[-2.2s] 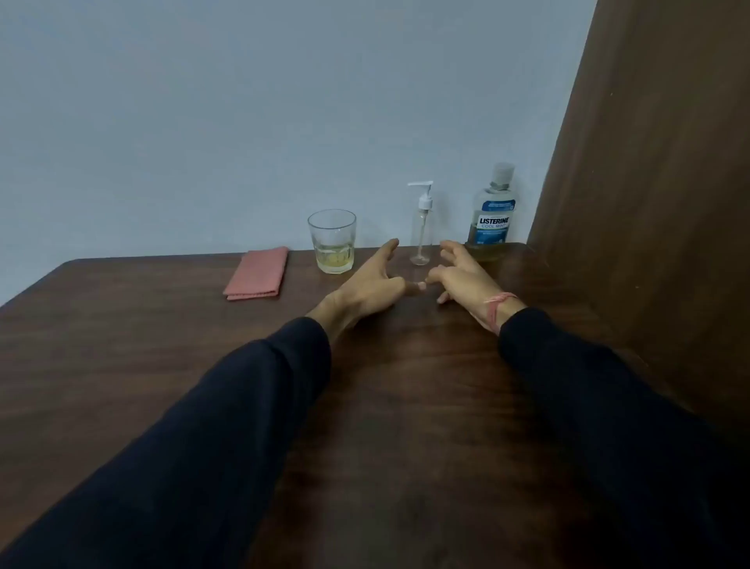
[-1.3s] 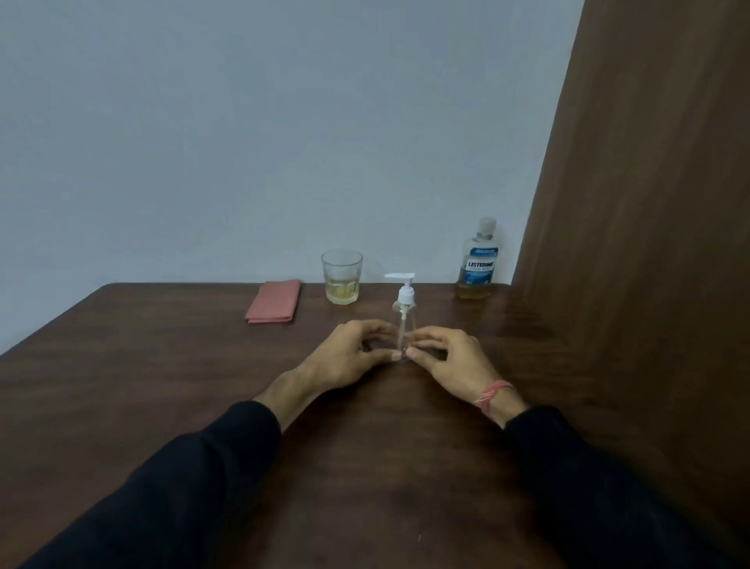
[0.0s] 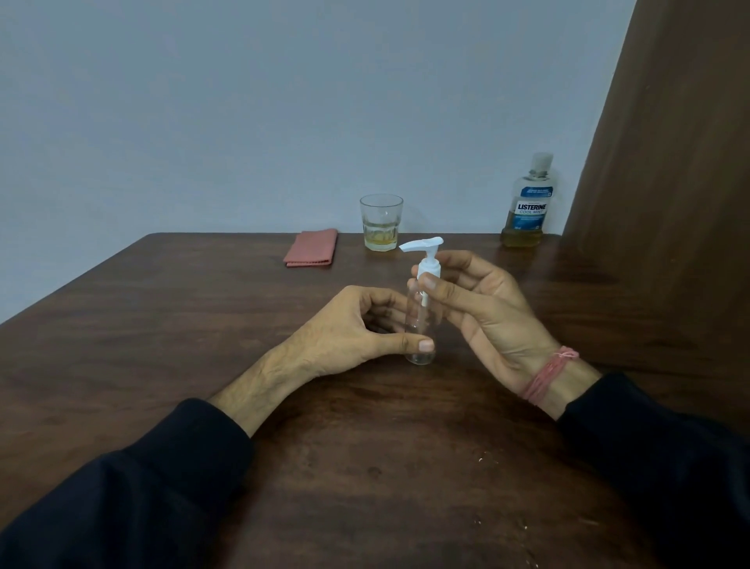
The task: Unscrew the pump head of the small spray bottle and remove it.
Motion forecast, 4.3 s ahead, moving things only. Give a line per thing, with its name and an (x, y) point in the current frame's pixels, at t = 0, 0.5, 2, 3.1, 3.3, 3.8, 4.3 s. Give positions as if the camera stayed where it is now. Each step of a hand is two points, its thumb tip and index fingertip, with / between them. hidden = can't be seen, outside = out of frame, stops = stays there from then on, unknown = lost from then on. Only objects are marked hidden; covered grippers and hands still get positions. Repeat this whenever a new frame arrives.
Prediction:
small clear plastic bottle: (423, 325) (421, 325) (423, 326) (422, 315) (406, 307) stops
white pump head with tube: (429, 271) (426, 273) (428, 275) (536, 191) (528, 207) (459, 311) (462, 321)
left hand: (421, 341)/(419, 321) (421, 341)/(419, 320) (424, 344)/(418, 324) (425, 339)/(417, 320) (414, 331)/(406, 312) (411, 340)/(404, 315) (409, 344)/(404, 321)
right hand: (431, 287)/(428, 263) (432, 280)/(416, 261) (434, 284)/(418, 263) (545, 192)/(526, 176) (529, 210)/(509, 203) (456, 299)/(453, 302) (457, 311)/(461, 310)

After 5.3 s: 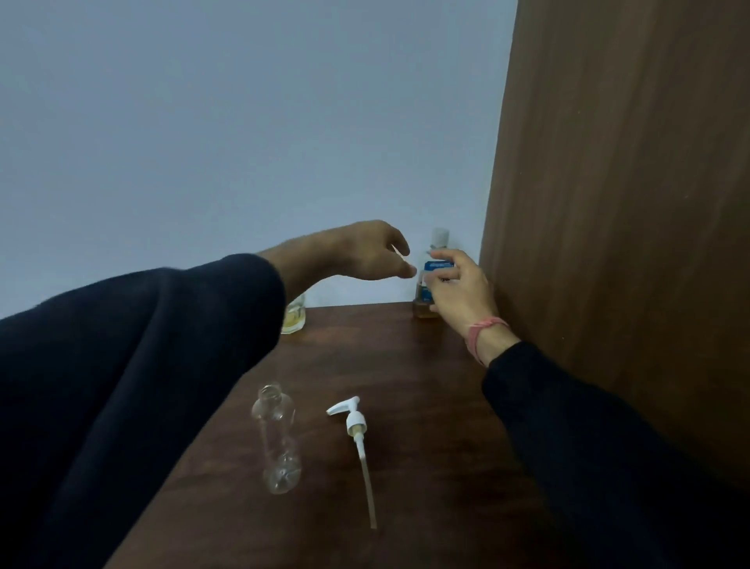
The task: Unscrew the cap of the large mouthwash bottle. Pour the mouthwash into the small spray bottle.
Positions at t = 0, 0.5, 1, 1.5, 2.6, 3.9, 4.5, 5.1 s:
small clear plastic bottle: (277, 440) (277, 440) (277, 440) (277, 440) (277, 440) (277, 440) (277, 440) (306, 429)
Listerine mouthwash bottle: (435, 279) (427, 284) (427, 310) (435, 382) (444, 383) (426, 377) (401, 384) (387, 382)
translucent mouthwash cap: (439, 237) (432, 237) (430, 258) (446, 315) (456, 309) (216, 451) (187, 475) hidden
left hand: (416, 264)/(405, 248) (431, 258)/(423, 259) (428, 278)/(414, 287) (443, 342)/(422, 348) (495, 312)/(447, 295) (232, 443)/(223, 424) (244, 455)/(233, 385) (313, 436)/(295, 384)
right hand: (429, 277)/(437, 249) (424, 284)/(435, 266) (427, 319)/(427, 298) (392, 392)/(419, 339) (402, 378)/(437, 338) (406, 372)/(436, 318) (386, 393)/(384, 333) (376, 400)/(354, 344)

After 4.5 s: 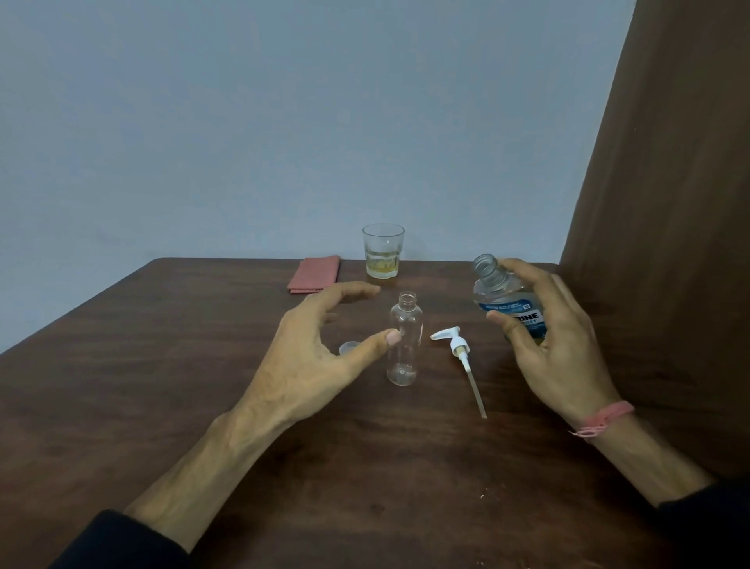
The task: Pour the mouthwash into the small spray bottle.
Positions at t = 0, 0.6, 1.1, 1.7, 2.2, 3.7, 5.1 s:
small clear plastic bottle: (404, 340) (424, 338) (425, 342) (430, 348) stops
Listerine mouthwash bottle: (512, 307) (500, 304) (500, 301) (516, 294) stops
left hand: (395, 335)/(377, 291) (440, 336)/(420, 300) (442, 336)/(424, 305) (447, 340)/(429, 309) stops
right hand: (496, 315)/(501, 262) (486, 321)/(476, 267) (502, 324)/(473, 270) (524, 319)/(475, 268) (527, 319)/(475, 266) (515, 321)/(473, 267) (523, 321)/(472, 266)

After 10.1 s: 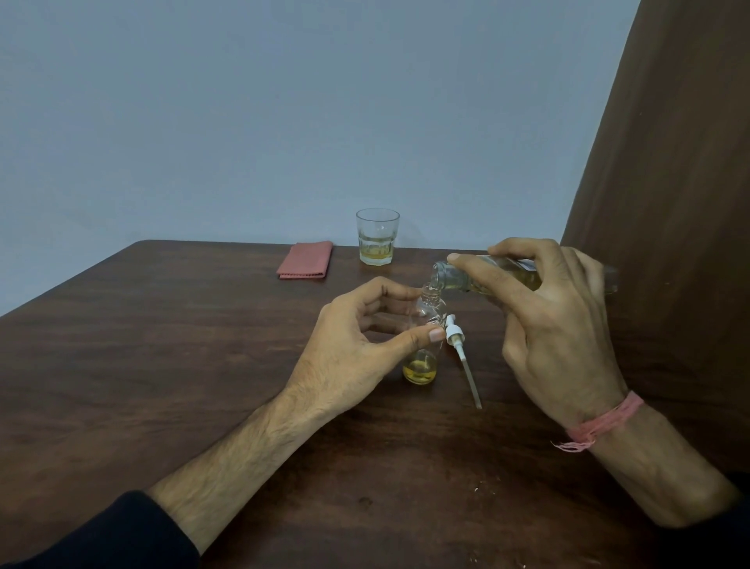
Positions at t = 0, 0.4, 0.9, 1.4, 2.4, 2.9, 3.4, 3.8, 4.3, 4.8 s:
left hand: (441, 328)/(421, 294) (442, 329)/(421, 296) (442, 328)/(422, 296) (442, 329)/(423, 294) (443, 327)/(423, 293) (443, 327)/(423, 294) (442, 327)/(421, 295) (443, 335)/(422, 297) (442, 347)/(423, 305) (440, 343)/(424, 308)

